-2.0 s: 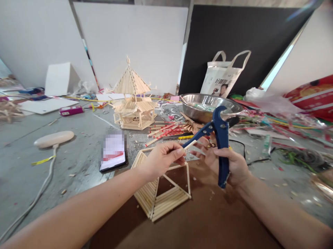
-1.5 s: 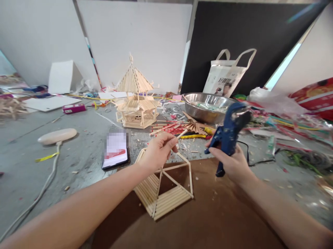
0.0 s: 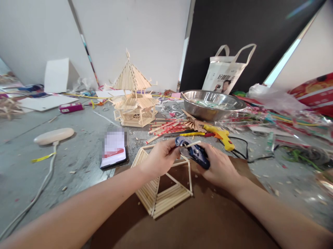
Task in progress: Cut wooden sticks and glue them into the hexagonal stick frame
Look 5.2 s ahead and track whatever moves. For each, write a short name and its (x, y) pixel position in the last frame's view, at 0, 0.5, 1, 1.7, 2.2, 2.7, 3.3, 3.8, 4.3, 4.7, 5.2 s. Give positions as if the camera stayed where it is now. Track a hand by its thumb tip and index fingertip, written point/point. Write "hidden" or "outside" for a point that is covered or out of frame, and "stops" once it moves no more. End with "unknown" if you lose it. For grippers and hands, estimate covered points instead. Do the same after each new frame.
short wooden stick: (189, 145) (189, 146) (183, 144) (177, 145) (173, 172) (167, 185) stops
left hand: (181, 149)/(184, 154) (179, 152)/(182, 157) (180, 148)/(176, 158) (181, 147)/(179, 151) (175, 174)/(172, 173) (173, 182)/(170, 184) (172, 183)/(167, 186) (169, 185)/(168, 188) (168, 185)/(169, 187) stops
right hand: (196, 162)/(195, 147) (199, 162)/(197, 148) (200, 163)/(196, 151) (199, 156)/(202, 149) (195, 154)/(202, 142) (194, 154)/(202, 141) (194, 154)/(201, 141) (194, 154)/(201, 141) (194, 154)/(201, 141) (194, 155)/(201, 142) (214, 138)/(215, 134)

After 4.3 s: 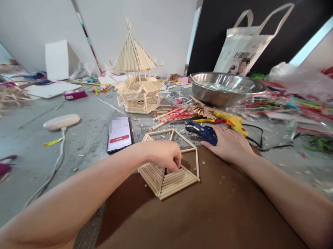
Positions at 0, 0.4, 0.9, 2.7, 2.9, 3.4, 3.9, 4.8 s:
yellow hot glue gun: (231, 120) (231, 120) (230, 114) hidden (220, 138) (213, 147) (214, 148) (223, 134)
short wooden stick: (173, 172) (173, 172) (173, 173) (173, 126) (173, 124) (174, 125) (174, 125) (179, 130)
left hand: (175, 170)/(176, 172) (176, 171)/(177, 172) (177, 171)/(178, 171) (178, 123)/(173, 126) (176, 121)/(171, 125) (177, 122)/(174, 126) (177, 123)/(174, 126) (183, 127)/(179, 131)
right hand: (203, 141)/(211, 128) (202, 142)/(211, 129) (226, 124)/(228, 121) unknown

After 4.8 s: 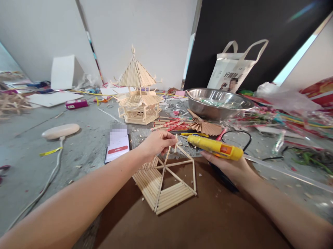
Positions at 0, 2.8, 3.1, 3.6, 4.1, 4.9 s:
yellow hot glue gun: (216, 147) (229, 129) (225, 133) stops
short wooden stick: (176, 142) (172, 179) (171, 183) stops
left hand: (180, 140)/(176, 143) (174, 180)/(174, 181) (173, 183)/(173, 183) (172, 185)/(172, 186) stops
right hand: (202, 154)/(201, 148) (234, 133)/(233, 138) (229, 136)/(234, 134) (227, 136)/(233, 135) stops

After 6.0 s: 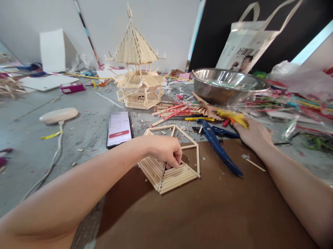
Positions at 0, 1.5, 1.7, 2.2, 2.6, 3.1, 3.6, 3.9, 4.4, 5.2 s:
yellow hot glue gun: (233, 116) (233, 117) (233, 117) (233, 116) (240, 115) (272, 119) stops
left hand: (177, 167)/(175, 169) (177, 168)/(176, 168) (177, 165)/(175, 168) (184, 134)/(181, 137) (184, 120)/(181, 125) (163, 119)/(161, 120) (165, 118)/(159, 124) (165, 120)/(161, 125) (162, 121)/(161, 124) (156, 125)/(155, 127)
right hand: (234, 122)/(242, 120) (234, 122)/(242, 119) (234, 122)/(242, 119) (240, 119)/(240, 121) (240, 118)/(238, 115) (221, 128)/(216, 126) (203, 143)/(197, 138) (206, 143)/(198, 134) (207, 142)/(200, 139) (210, 138)/(205, 137)

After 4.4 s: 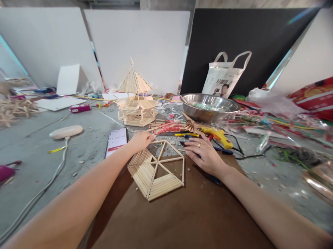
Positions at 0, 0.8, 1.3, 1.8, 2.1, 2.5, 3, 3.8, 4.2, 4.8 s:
long wooden chopstick: (168, 131) (164, 134) (174, 123) (192, 135) (193, 139) (193, 140) (194, 141) (191, 136) (192, 134) (198, 132)
red chopstick wrapper: (168, 131) (164, 134) (171, 124) (186, 136) (187, 140) (187, 142) (188, 143) (181, 138) (178, 136) (165, 128)
left hand: (154, 137)/(154, 139) (149, 140)/(148, 142) (153, 129)/(154, 130) (166, 141)/(168, 138) (170, 145)/(167, 146) (171, 148)/(168, 147) (174, 149)/(171, 149) (168, 142)/(166, 144) (164, 138)/(162, 141) (148, 127)/(147, 130)
right hand: (189, 153)/(184, 151) (191, 150)/(188, 150) (198, 141)/(194, 137) (217, 127)/(211, 131) (214, 129)/(208, 135) (207, 133)/(203, 135) (203, 136)/(197, 137) (207, 133)/(205, 136) (212, 131)/(212, 136) unknown

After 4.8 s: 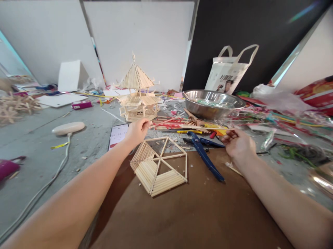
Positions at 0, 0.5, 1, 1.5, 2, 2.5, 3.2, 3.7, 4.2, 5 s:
blue pipe cutter: (202, 149) (202, 149) (202, 149) (202, 149) (202, 149) (203, 145) (206, 140) stops
long wooden chopstick: (202, 128) (207, 126) (189, 142) (181, 149) (177, 138) (188, 149) (182, 158) (182, 159) stops
red chopstick wrapper: (168, 124) (159, 121) hidden hidden hidden hidden hidden hidden hidden hidden
left hand: (151, 123)/(149, 127) (143, 123)/(141, 127) (166, 134)/(164, 136) (179, 153)/(173, 157) (175, 148)/(169, 152) (181, 164)/(174, 165) (178, 166)/(174, 166) (173, 167)/(173, 168) stops

